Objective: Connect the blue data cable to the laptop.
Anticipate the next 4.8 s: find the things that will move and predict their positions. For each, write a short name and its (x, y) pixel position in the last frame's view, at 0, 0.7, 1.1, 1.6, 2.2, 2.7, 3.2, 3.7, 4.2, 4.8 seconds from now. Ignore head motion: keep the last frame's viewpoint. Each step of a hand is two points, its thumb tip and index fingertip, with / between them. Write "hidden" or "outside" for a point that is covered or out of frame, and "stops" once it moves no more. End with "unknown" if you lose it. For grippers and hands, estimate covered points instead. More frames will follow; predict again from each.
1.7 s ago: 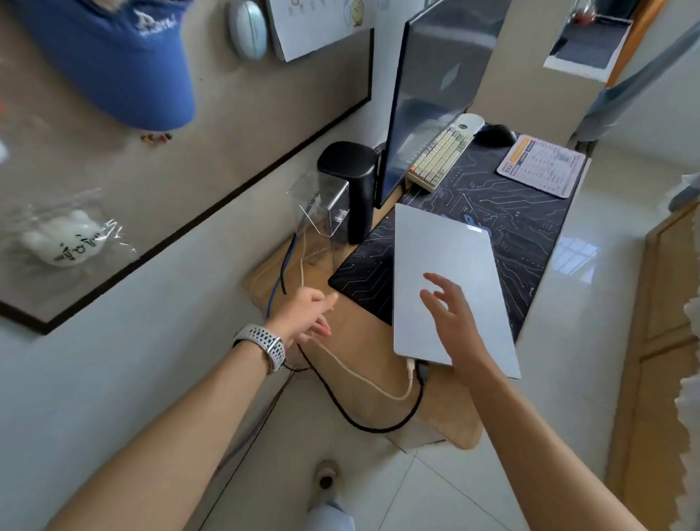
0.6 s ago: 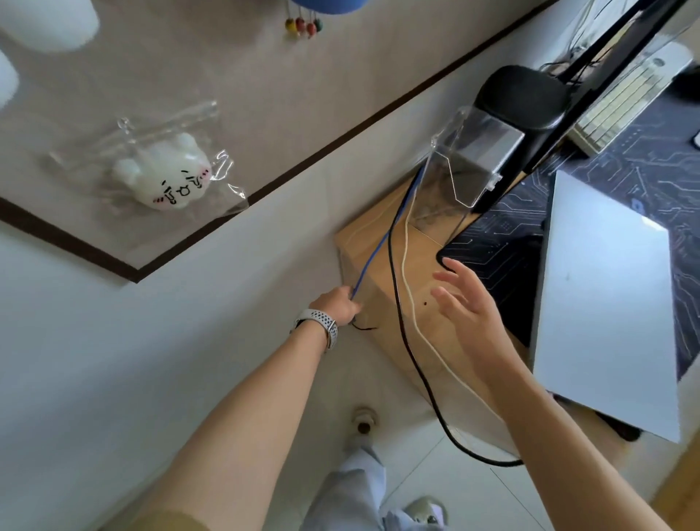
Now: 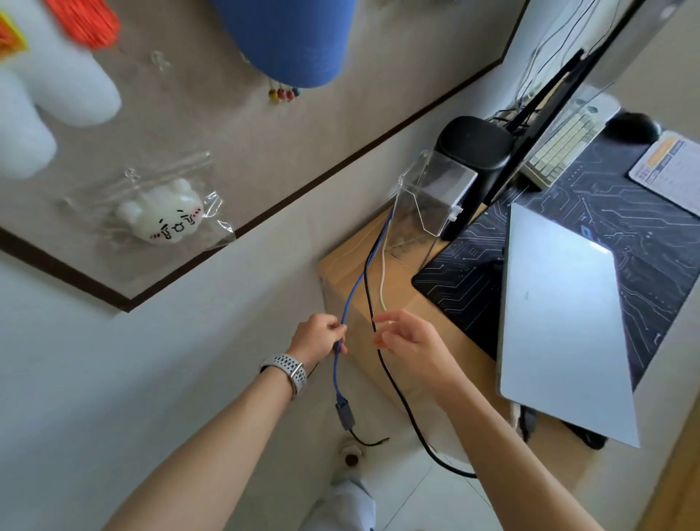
blue data cable with grey adapter: (340, 334) (353, 360) (363, 369) (412, 375) (492, 421) (505, 403) (586, 395) (560, 375) (498, 389) (449, 382)
left hand: (342, 326)/(341, 341) (354, 297)/(357, 310) (361, 295)/(360, 303) (491, 358)/(492, 345) (530, 395)/(547, 410) (542, 375)/(560, 376) outside outside (699, 420)/outside (537, 372)/(529, 370)
right hand: (389, 337)/(373, 322) (359, 436)/(353, 398) (390, 435)/(393, 430) (476, 403)/(471, 394) (608, 401)/(592, 383) outside outside outside outside (616, 456)/(613, 457)

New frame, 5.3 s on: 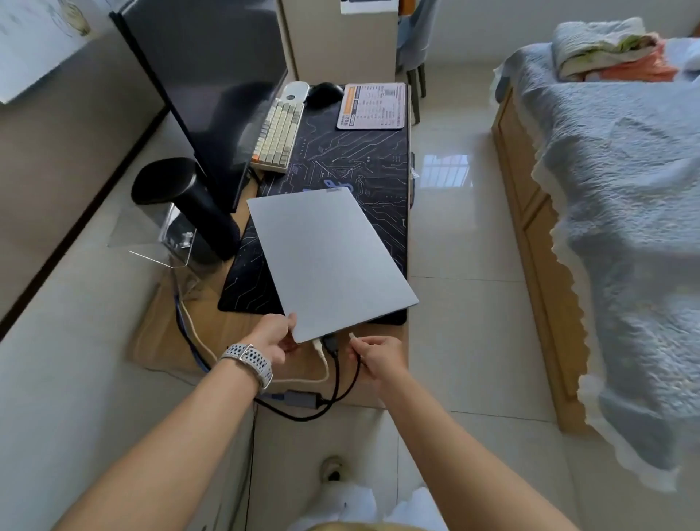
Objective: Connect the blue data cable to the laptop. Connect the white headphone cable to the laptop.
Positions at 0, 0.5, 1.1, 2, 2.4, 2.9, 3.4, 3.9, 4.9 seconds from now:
blue data cable with grey adapter: (208, 368) (203, 358) (233, 389) stops
closed silver laptop: (326, 261) (328, 261) (327, 264) (327, 263) (328, 262) (331, 260) (330, 257) (337, 251) (337, 251)
left hand: (298, 319)/(303, 317) (296, 320)/(302, 319) (310, 320)/(303, 310) (309, 320)/(305, 309) (310, 320)/(306, 307) (310, 320)/(305, 309) (304, 322)/(302, 319) (124, 393)/(126, 397) (165, 378)/(170, 376)
right hand: (349, 339)/(347, 346) (343, 338)/(340, 339) (338, 335)/(333, 340) (335, 338)/(333, 341) (337, 335)/(336, 339) (335, 338)/(335, 338) (323, 327)/(347, 335) (185, 290)/(194, 276) (193, 340)/(201, 331)

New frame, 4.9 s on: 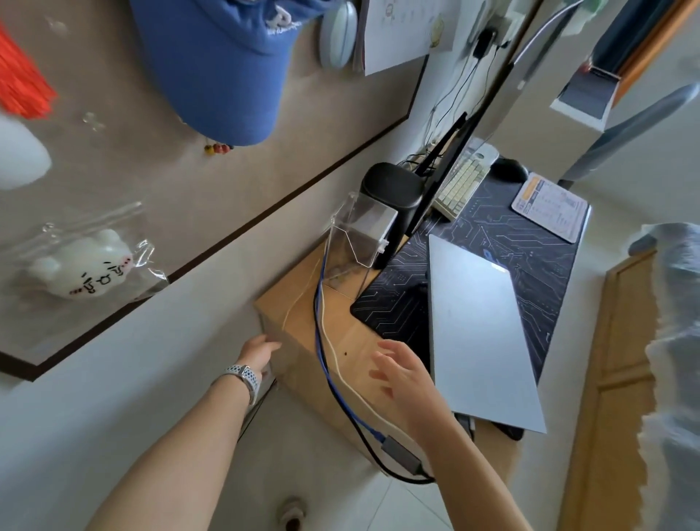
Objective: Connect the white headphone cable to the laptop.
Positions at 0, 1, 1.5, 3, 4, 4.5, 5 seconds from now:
thin white headphone cable: (284, 323) (308, 317) (334, 351) (427, 337) (550, 381) (656, 475) (604, 527)
left hand: (279, 344)/(280, 342) (310, 322)/(318, 315) (319, 323)/(337, 331) (392, 362)/(410, 360) (483, 336)/(498, 334) (546, 398)/(562, 399) (486, 443)/(498, 449)
right hand: (374, 352)/(372, 343) (311, 387)/(305, 377) (330, 334)/(317, 343) (434, 260)/(417, 264) (520, 446)/(495, 432) (541, 505)/(531, 499) (578, 470)/(576, 466)

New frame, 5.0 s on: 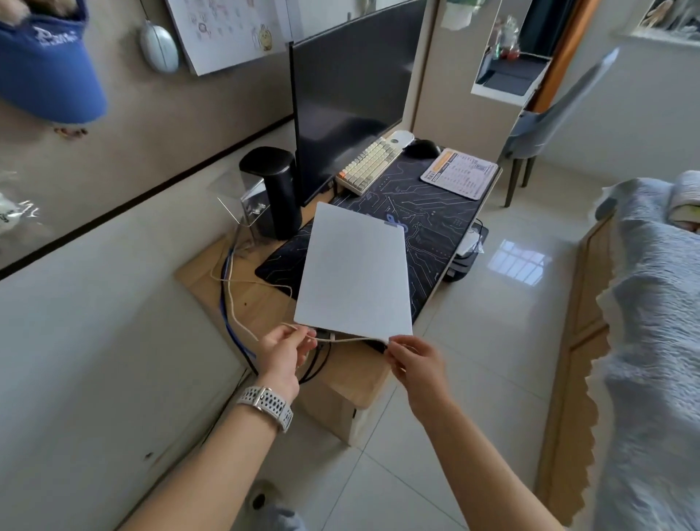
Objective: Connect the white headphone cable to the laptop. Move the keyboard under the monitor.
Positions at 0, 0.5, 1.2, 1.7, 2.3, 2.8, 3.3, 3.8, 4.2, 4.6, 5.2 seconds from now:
thin white headphone cable: (312, 335) (298, 366) (284, 295) (284, 294) (281, 292) (253, 280) stops
closed silver laptop: (357, 272) (357, 272) (357, 272) (355, 271) (356, 270) (357, 269) (356, 271) (352, 270) (370, 259) stops
left hand: (306, 330)/(310, 331) (315, 367)/(316, 381) (292, 315)/(293, 322) (296, 312)/(293, 309) (294, 314)/(293, 307) (302, 297)/(305, 305) (305, 300)/(308, 303) (315, 269)/(300, 266) (367, 221)/(367, 221) (444, 217)/(447, 214) (486, 130)/(492, 126)
right hand: (387, 346)/(385, 343) (367, 348)/(366, 345) (339, 342)/(340, 342) (339, 338)/(339, 340) (338, 338)/(339, 342) (341, 334)/(348, 321) (334, 333)/(344, 301) (345, 302)/(380, 266) (494, 270)/(477, 273) (604, 269)/(597, 261) (624, 144)/(615, 140)

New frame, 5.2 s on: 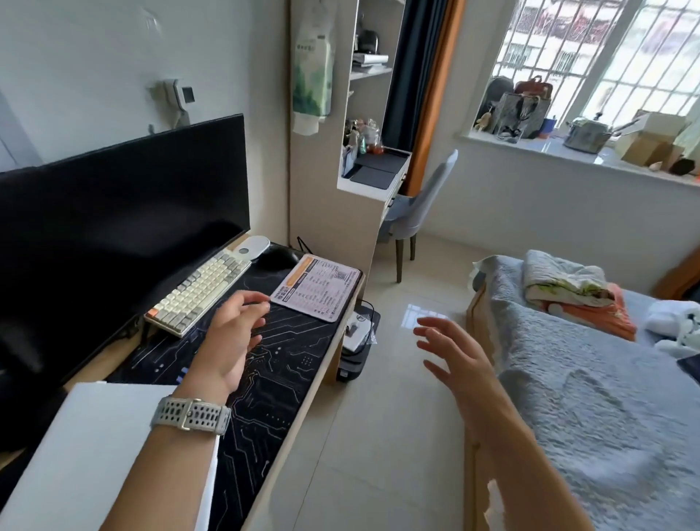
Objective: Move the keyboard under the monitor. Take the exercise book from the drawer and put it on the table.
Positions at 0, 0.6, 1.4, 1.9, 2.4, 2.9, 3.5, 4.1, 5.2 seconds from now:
left hand: (266, 305)/(272, 300) (213, 301)/(219, 297) (170, 255)/(177, 246) (197, 277)/(147, 284) (247, 374)/(201, 419) (262, 479)/outside (278, 523)/outside outside outside
right hand: (423, 331)/(414, 323) (338, 247)/(328, 245) (277, 196)/(265, 194) (267, 214)/(253, 204) (239, 266)/(206, 247) (242, 349)/(190, 330) (293, 461)/(243, 460) (296, 458)/(248, 461) (308, 456)/(250, 461)

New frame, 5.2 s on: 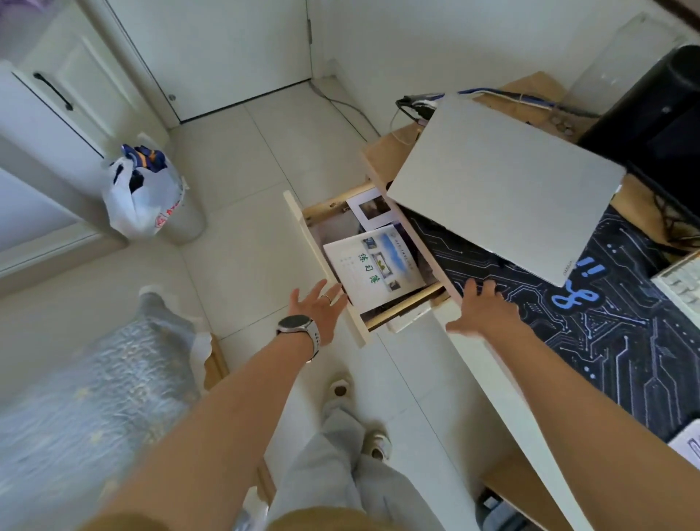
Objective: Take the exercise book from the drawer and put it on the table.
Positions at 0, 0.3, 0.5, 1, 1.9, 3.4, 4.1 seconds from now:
wooden desk drawer: (361, 261) (348, 262) (348, 262) (343, 265) (336, 271) stops
exercise book: (372, 266) (372, 266) (372, 266) (372, 266) (331, 283) (504, 194) outside
left hand: (322, 326)/(344, 292) (306, 340)/(323, 300) (294, 345)/(312, 305) (281, 349)/(299, 315) (302, 264)/(307, 251) (421, 220)/(438, 195) outside
right hand: (446, 325)/(473, 278) (393, 321)/(405, 276) (351, 334)/(363, 295) (309, 357)/(316, 347) (336, 298)/(336, 312) (533, 271)/(536, 246) outside

